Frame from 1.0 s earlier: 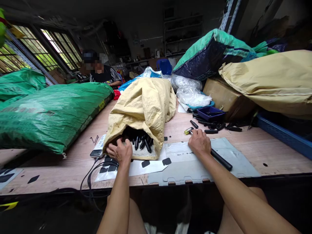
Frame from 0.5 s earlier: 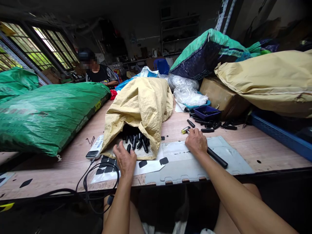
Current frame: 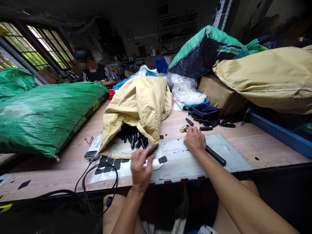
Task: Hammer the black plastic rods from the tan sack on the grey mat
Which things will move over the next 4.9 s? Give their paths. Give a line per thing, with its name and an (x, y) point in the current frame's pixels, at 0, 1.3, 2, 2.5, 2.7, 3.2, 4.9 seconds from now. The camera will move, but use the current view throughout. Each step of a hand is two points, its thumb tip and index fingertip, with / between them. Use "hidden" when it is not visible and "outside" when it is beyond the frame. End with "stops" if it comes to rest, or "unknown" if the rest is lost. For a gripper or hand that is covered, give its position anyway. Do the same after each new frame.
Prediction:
small hammer with yellow face and black handle: (204, 146) (202, 157) (203, 169) (209, 150) (206, 148) stops
black plastic rod: (151, 151) (174, 154) (174, 153) (174, 154) (174, 153) (174, 151) hidden
left hand: (152, 154)/(151, 146) (177, 155)/(176, 151) (176, 155)/(176, 151) (175, 157)/(175, 152) (176, 155)/(175, 152) (174, 152)/(174, 151) (180, 195)/(182, 194)
right hand: (188, 134)/(189, 131) (188, 145)/(184, 140) (189, 156)/(183, 150) (192, 136)/(188, 131) stops

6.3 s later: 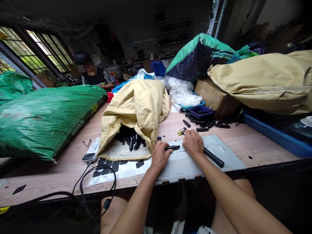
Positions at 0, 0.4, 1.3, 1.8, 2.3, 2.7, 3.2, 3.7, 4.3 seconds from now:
small hammer with yellow face and black handle: (202, 148) (200, 146) (197, 162) (203, 152) stops
black plastic rod: (172, 148) (171, 147) (171, 148) (172, 148) (171, 148) (171, 149) (186, 216) hidden hidden
left hand: (170, 150)/(169, 147) (171, 150)/(169, 147) (171, 151)/(170, 148) (170, 151)/(169, 147) (170, 152)/(168, 148) (170, 151)/(168, 148) (187, 223)/(183, 215) (175, 191)/(174, 190) (137, 143)/(136, 145)
right hand: (186, 136)/(186, 134) (186, 133)/(183, 129) (181, 147)/(176, 143) (187, 139)/(184, 135) stops

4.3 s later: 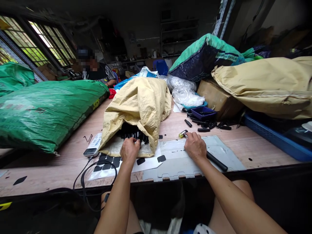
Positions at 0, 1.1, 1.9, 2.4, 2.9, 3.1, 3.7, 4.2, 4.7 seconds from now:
small hammer with yellow face and black handle: (204, 151) (204, 151) (199, 152) (192, 162) (200, 157) (204, 150) stops
black plastic rod: (134, 139) (172, 146) (173, 147) (173, 147) (174, 147) (173, 147) (173, 144) (181, 215) hidden
left hand: (139, 140)/(138, 142) (170, 148)/(170, 146) (172, 149)/(171, 146) (171, 149)/(171, 147) (172, 150)/(171, 147) (172, 150)/(171, 146) (170, 144)/(171, 147) (183, 216)/(179, 214) (181, 203)/(180, 199)
right hand: (189, 139)/(187, 136) (188, 139)/(187, 136) (184, 138)/(181, 134) (178, 148)/(173, 144) (184, 143)/(180, 138) (189, 137)/(185, 133) (188, 137)/(187, 134) stops

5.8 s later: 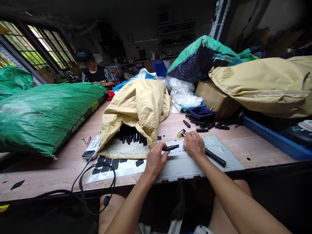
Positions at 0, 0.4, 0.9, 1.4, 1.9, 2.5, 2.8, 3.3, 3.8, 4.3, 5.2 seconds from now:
small hammer with yellow face and black handle: (203, 149) (203, 149) (199, 150) (193, 164) (199, 155) (203, 149) stops
black plastic rod: (171, 148) (172, 148) (172, 148) (171, 148) (172, 148) (171, 144) (171, 142) (169, 198) hidden hidden hidden
black plastic rod: hidden hidden hidden hidden hidden hidden hidden hidden hidden (140, 137) (171, 154)
left hand: (166, 151)/(166, 149) (172, 150)/(170, 148) (171, 150)/(170, 147) (171, 150)/(170, 148) (171, 151)/(170, 148) (169, 144)/(170, 149) (168, 145)/(170, 150) (177, 195)/(175, 193) (185, 204)/(183, 206) (144, 137)/(144, 138) (172, 155)/(172, 155)
right hand: (186, 138)/(186, 136) (186, 138)/(186, 136) (184, 137)/(180, 132) (178, 149)/(173, 145) (184, 140)/(180, 136) (187, 137)/(185, 135) stops

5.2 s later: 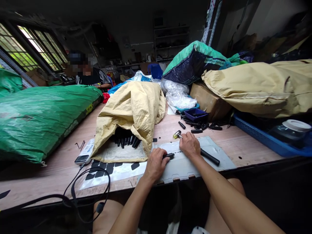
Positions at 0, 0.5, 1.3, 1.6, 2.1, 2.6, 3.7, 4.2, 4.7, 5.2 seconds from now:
small hammer with yellow face and black handle: (197, 149) (197, 149) (193, 167) (194, 168) (198, 157) (197, 149) stops
black plastic rod: (167, 156) (167, 156) (167, 154) (167, 155) (166, 155) (166, 155) (173, 206) hidden hidden hidden
black plastic rod: hidden hidden hidden hidden hidden hidden hidden hidden (134, 141) (133, 149)
left hand: (168, 156)/(168, 156) (169, 158)/(168, 155) (168, 157)/(167, 154) (168, 157)/(167, 154) (168, 158)/(166, 155) (168, 157)/(168, 153) (180, 213)/(180, 209) (176, 229)/(179, 218) (137, 141)/(135, 142) (136, 150)/(134, 151)
right hand: (182, 138)/(182, 137) (182, 139)/(182, 137) (175, 153)/(169, 149) (176, 154)/(170, 150) (182, 142)/(178, 137) (181, 137)/(181, 135) stops

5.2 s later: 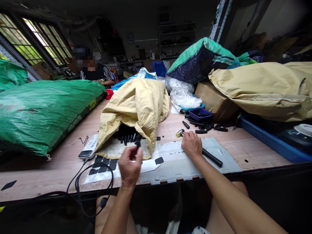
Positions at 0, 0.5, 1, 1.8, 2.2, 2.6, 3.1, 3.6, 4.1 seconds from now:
small hammer with yellow face and black handle: (200, 149) (200, 149) (199, 148) (199, 162) (200, 149) stops
black plastic rod: (137, 147) (171, 149) (171, 150) (171, 150) (171, 150) (171, 150) (174, 218) hidden hidden
left hand: (140, 148)/(138, 148) (169, 151)/(168, 148) (170, 153)/(169, 149) (170, 152)/(169, 149) (171, 152)/(171, 149) (170, 150)/(170, 148) (174, 225)/(177, 218) (173, 212)/(174, 207) (140, 138)/(139, 140)
right hand: (185, 137)/(185, 136) (185, 137)/(184, 135) (185, 135)/(182, 131) (182, 147)/(176, 143) (185, 138)/(182, 134) stops

